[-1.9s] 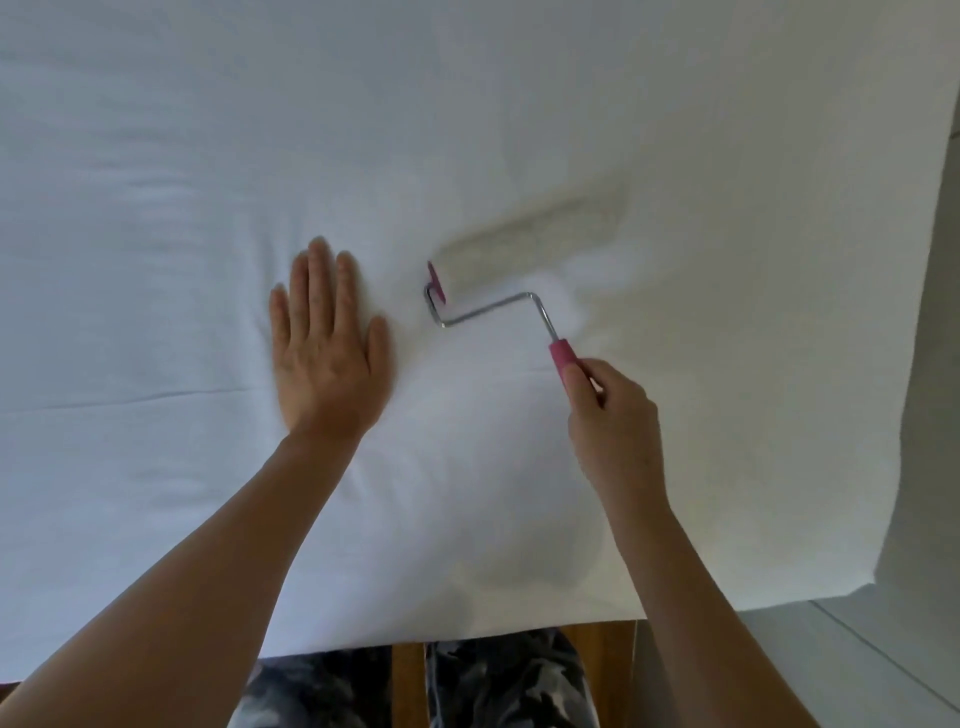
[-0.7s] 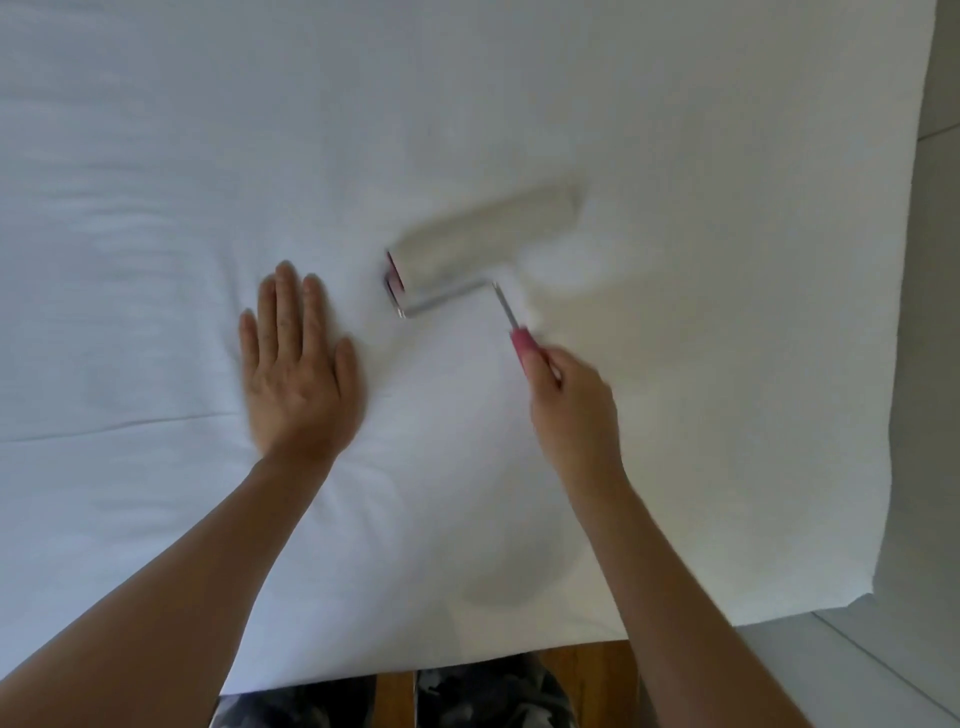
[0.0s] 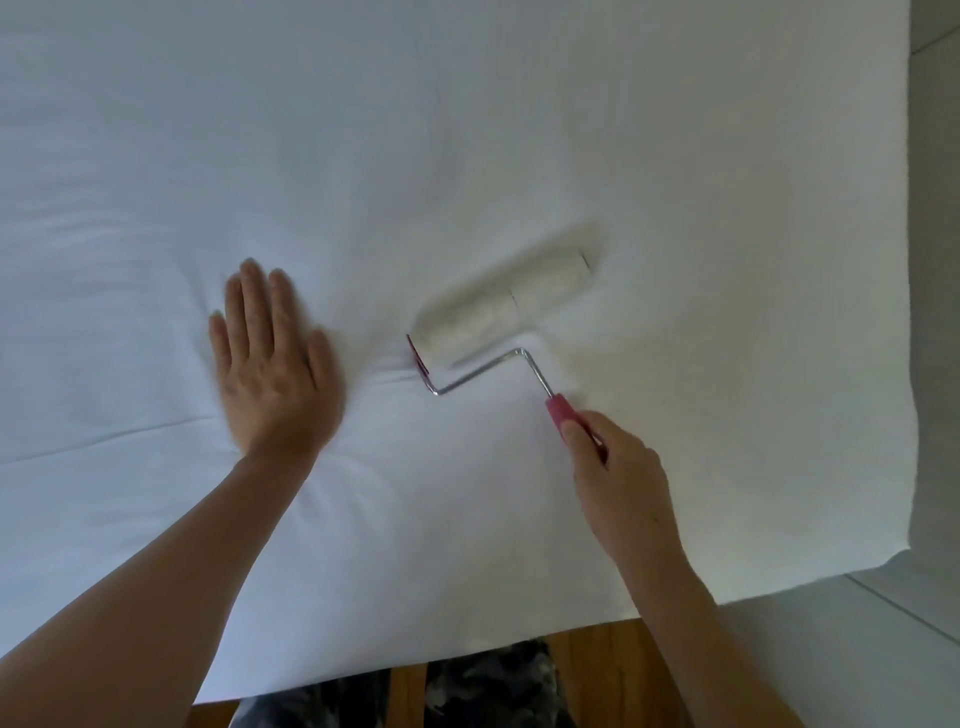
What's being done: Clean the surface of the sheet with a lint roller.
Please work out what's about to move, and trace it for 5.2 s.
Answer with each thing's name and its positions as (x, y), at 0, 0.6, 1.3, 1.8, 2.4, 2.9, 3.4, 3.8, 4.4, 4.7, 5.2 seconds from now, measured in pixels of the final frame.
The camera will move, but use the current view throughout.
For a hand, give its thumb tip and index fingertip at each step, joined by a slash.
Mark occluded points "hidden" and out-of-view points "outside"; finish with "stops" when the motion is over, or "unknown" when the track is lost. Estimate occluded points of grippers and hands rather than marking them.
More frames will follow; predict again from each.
lint roller with pink handle: (501, 312) (562, 110) (619, 431) (750, 486) (787, 378) (776, 598) (768, 399) (764, 543) (771, 367) (781, 324) (664, 523)
left hand: (309, 327)/(263, 270) (406, 358)/(366, 298) (468, 363)/(437, 302) (560, 379)/(537, 313) (654, 400)/(639, 338) (658, 400)/(644, 340) (652, 400)/(645, 341) (651, 400)/(643, 341) (618, 402)/(635, 349) (556, 385)/(564, 331) (524, 385)/(532, 333)
right hand: (567, 417)/(553, 425) (599, 244)/(577, 266) (662, 558)/(643, 542) (793, 628)/(746, 601) (812, 485)/(779, 470) outside/(797, 694) (789, 503)/(765, 482) (822, 678)/(775, 643) (791, 475)/(761, 470) (809, 429)/(775, 446) (744, 643)/(717, 634)

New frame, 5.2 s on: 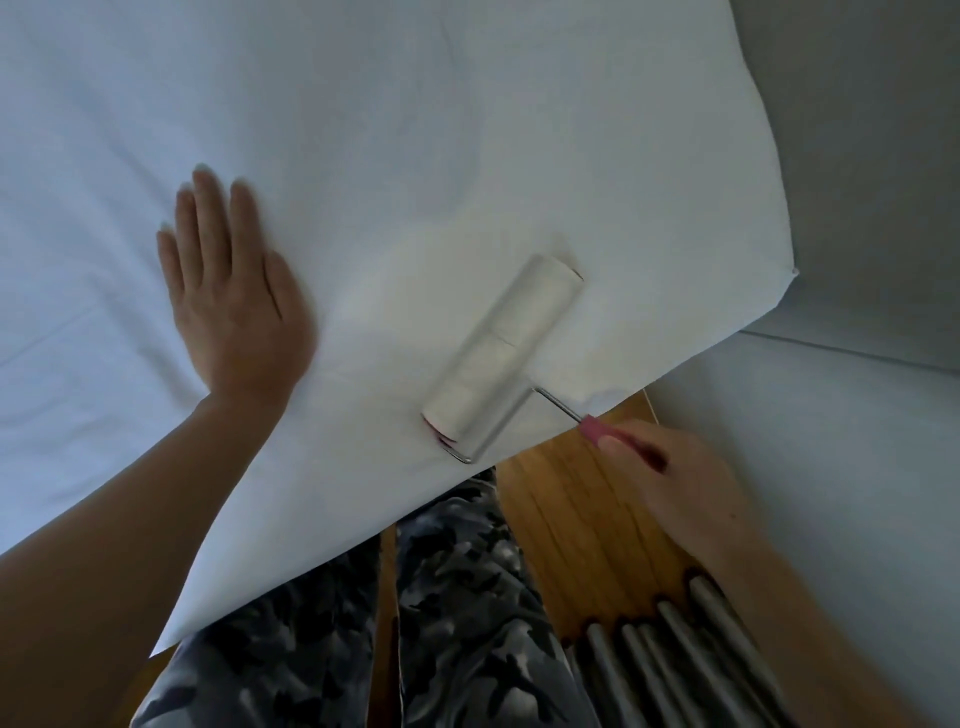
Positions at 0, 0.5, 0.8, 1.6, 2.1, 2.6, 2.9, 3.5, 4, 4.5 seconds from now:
lint roller with pink handle: (502, 347) (517, 359) (304, 197) (392, 21) (473, 253) outside outside outside (23, 82) (460, 387)
left hand: (252, 250)/(221, 180) (252, 276)/(230, 209) (228, 342)/(192, 276) (255, 184)/(185, 123) (244, 186)/(185, 118) (211, 211)/(171, 138) (144, 265)/(94, 191) (77, 287)/(2, 224) (62, 305)/outside (63, 307)/outside
right hand: (600, 436)/(592, 438) (611, 446)/(601, 439) (418, 294)/(429, 295) (452, 163)/(456, 232) (515, 376)/(520, 428) outside/(382, 48) outside/(411, 90) (361, 50)/(398, 136) (166, 164)/(241, 248) (503, 478)/(551, 509)

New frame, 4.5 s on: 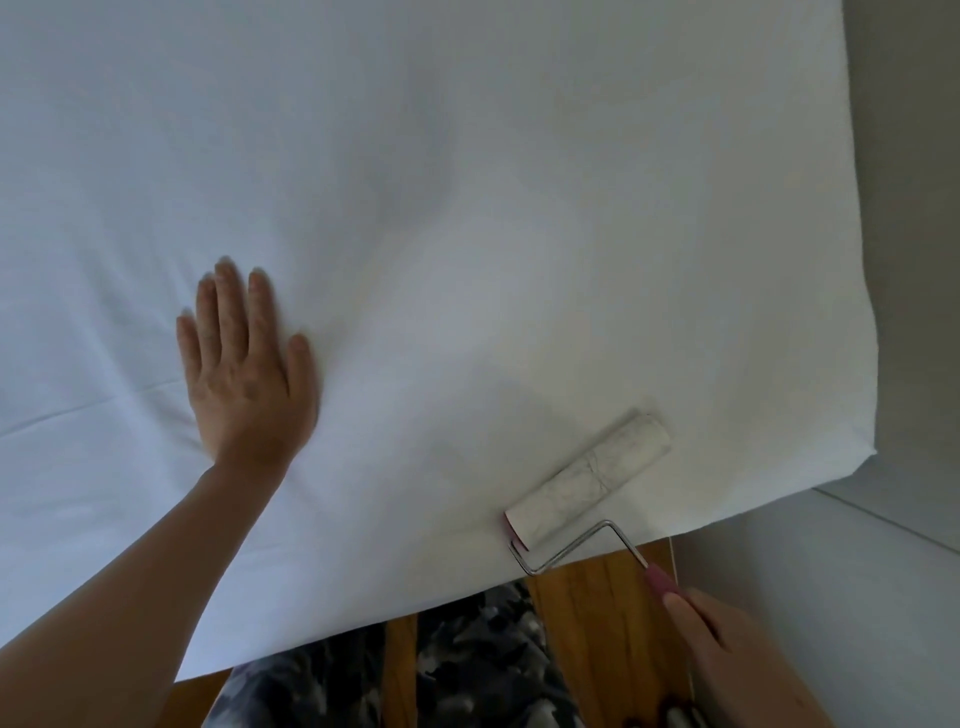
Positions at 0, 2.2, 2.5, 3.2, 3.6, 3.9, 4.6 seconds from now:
lint roller with pink handle: (590, 482) (666, 402) (684, 430) (205, 123) (457, 369) (437, 380) outside
right hand: (646, 582)/(651, 617) (693, 526)/(677, 557) (702, 561)/(684, 592) (325, 222)/(345, 272) (519, 486)/(513, 513) (508, 491)/(514, 550) outside

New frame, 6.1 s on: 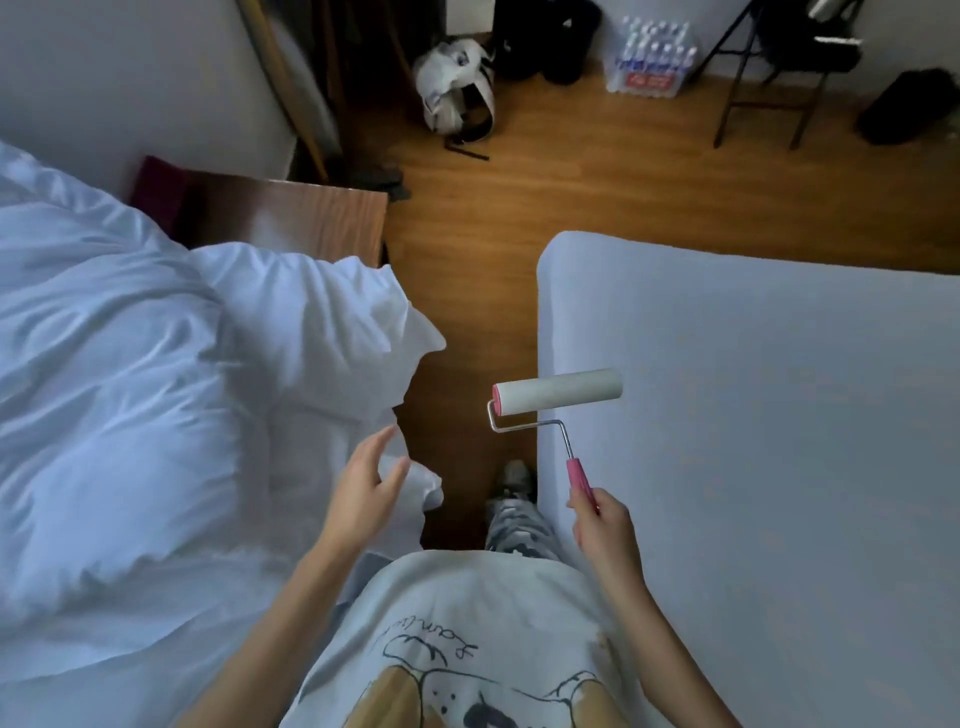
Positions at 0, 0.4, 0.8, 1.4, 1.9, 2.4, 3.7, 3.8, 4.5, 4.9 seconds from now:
lint roller with pink handle: (557, 392) (501, 216) (386, 122) (229, 129) (154, 161) (152, 185) (185, 205) stops
pink lint roller case: (156, 195) (156, 195) (156, 195) (156, 195) (146, 185) (155, 200) (172, 201) (175, 204) (156, 195) (158, 196)
left hand: (404, 456)/(392, 424) (388, 329)/(370, 318) (335, 225)/(311, 222) (171, 165)/(155, 168) (130, 185)/(115, 190) (150, 198)/(129, 207) (159, 201)/(147, 214) (162, 205)/(143, 215) (158, 204)/(130, 210) (187, 190)/(164, 195)
right hand: (572, 476)/(569, 517) (540, 263)/(549, 299) (438, 151)/(450, 180) (273, 129)/(308, 162) (190, 157)/(221, 174) (177, 180)/(207, 202) (183, 161)/(208, 175) (173, 166)/(201, 172) (164, 158)/(177, 158) (230, 170)/(237, 180)

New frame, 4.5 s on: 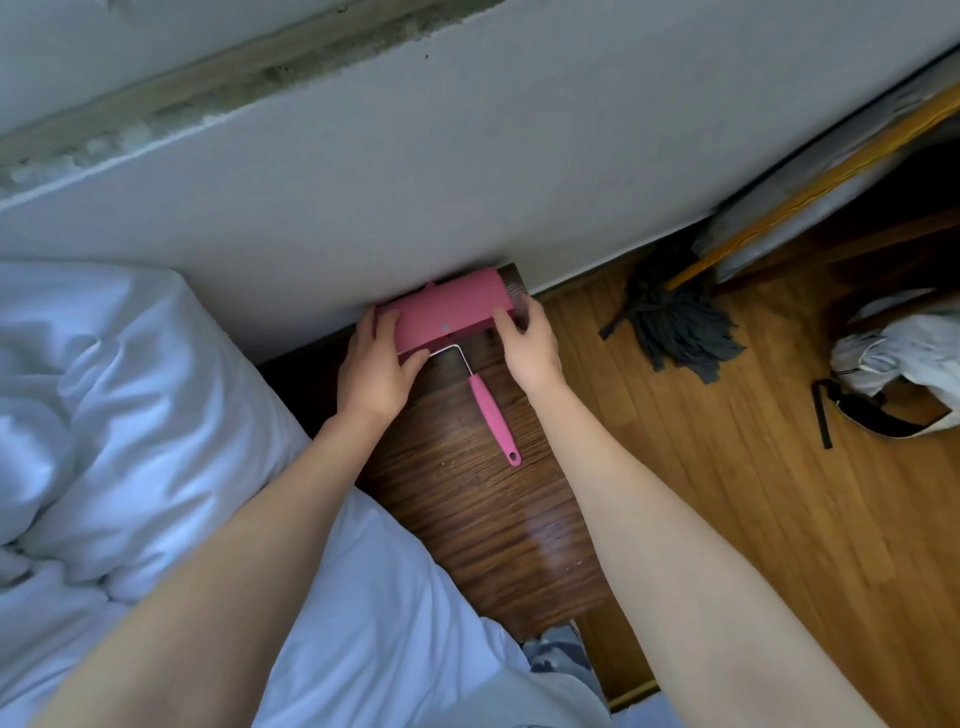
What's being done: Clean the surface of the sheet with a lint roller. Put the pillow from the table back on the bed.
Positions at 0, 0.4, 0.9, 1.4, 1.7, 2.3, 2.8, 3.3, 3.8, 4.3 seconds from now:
pink lint roller case: (446, 311) (449, 336) stops
left hand: (422, 351)/(394, 312) (428, 471)/(409, 420) outside outside outside outside outside outside outside outside
right hand: (496, 310)/(519, 295) (518, 468)/(518, 452) outside outside outside outside outside outside outside outside

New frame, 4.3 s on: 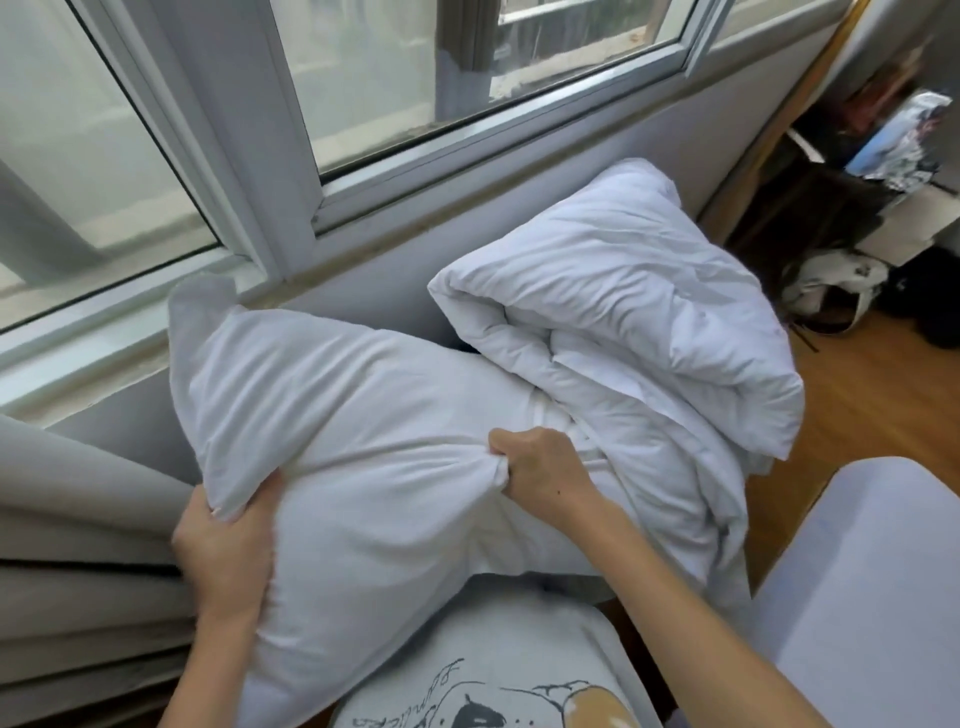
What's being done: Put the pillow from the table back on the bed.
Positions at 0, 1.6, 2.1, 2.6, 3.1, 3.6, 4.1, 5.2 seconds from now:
white pillow: (393, 480) outside outside outside outside hidden outside outside
right hand: (513, 469)/(514, 462) outside outside outside unknown

